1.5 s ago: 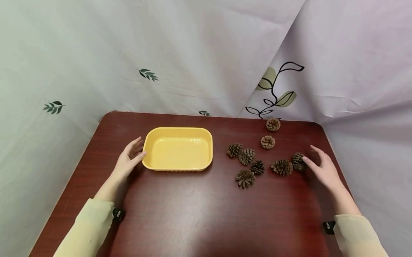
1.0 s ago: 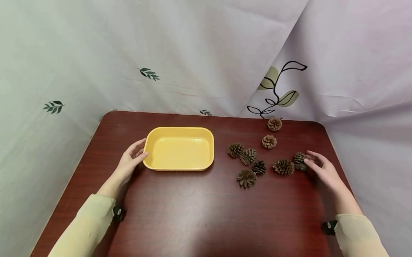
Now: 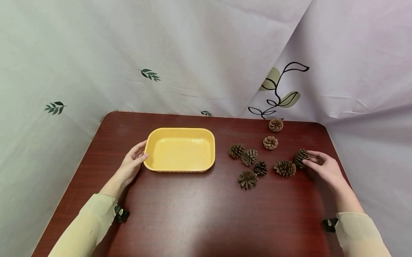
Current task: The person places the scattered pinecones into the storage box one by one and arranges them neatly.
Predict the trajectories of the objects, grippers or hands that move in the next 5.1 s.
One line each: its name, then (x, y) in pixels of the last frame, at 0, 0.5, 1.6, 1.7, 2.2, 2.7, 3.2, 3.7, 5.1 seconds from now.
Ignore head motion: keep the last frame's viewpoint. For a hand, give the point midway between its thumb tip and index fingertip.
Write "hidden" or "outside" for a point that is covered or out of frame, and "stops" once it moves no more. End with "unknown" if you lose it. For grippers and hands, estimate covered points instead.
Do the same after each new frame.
dark oval pinecone: (301, 158) (299, 146) (257, 139) (252, 139) (227, 141) (202, 146) (184, 149) (169, 153) (157, 157)
right hand: (303, 157) (301, 146) (257, 139) (252, 139) (226, 140) (199, 145) (179, 149) (162, 153) (150, 158)

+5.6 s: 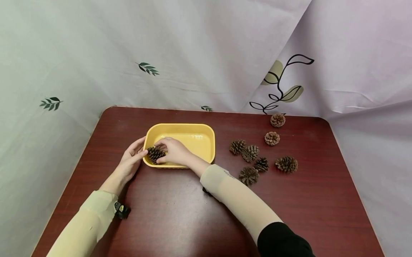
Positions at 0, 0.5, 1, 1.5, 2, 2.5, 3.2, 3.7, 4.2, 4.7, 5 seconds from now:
right hand: (149, 155) (153, 150) (173, 139) (207, 128) (238, 118) (263, 114) (278, 114) (280, 116) stops

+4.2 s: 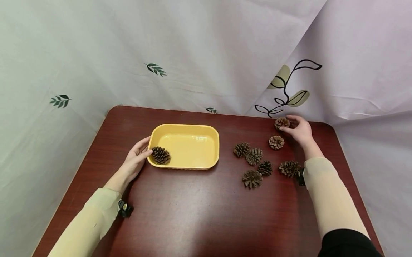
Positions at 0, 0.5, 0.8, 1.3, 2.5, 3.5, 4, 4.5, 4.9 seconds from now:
small round brown pinecone: (282, 124) (282, 124) (282, 125) (279, 125) (250, 126) (207, 139) (189, 147) (180, 153) (179, 156)
right hand: (282, 121) (283, 122) (283, 122) (280, 122) (250, 124) (205, 138) (184, 146) (173, 153) (172, 155)

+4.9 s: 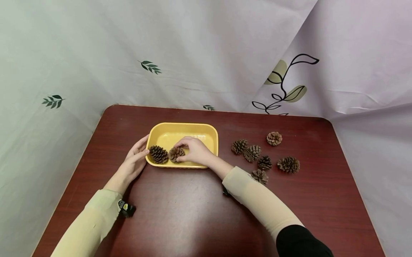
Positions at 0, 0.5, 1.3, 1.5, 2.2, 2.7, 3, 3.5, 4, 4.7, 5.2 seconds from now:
right hand: (169, 154) (167, 156) (168, 156) (171, 153) (201, 142) (230, 136) (245, 134) (265, 132) (273, 133) stops

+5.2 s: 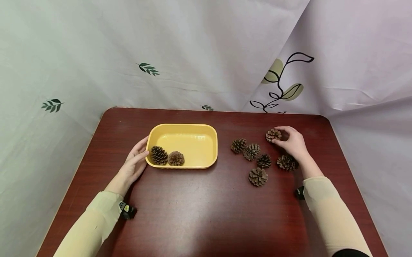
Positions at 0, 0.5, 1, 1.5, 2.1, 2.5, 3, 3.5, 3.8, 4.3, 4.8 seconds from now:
small round brown pinecone: (274, 136) (272, 134) (260, 133) (241, 136) (218, 139) (206, 144) (196, 150) (194, 155) (193, 157) stops
right hand: (272, 134) (271, 132) (258, 131) (237, 133) (214, 137) (201, 142) (191, 149) (187, 155) (185, 156) stops

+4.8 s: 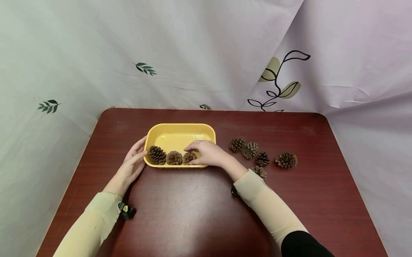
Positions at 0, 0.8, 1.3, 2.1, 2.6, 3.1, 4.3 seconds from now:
right hand: (182, 158) (199, 149) (219, 145) (252, 145) (266, 149) (273, 155) (276, 162)

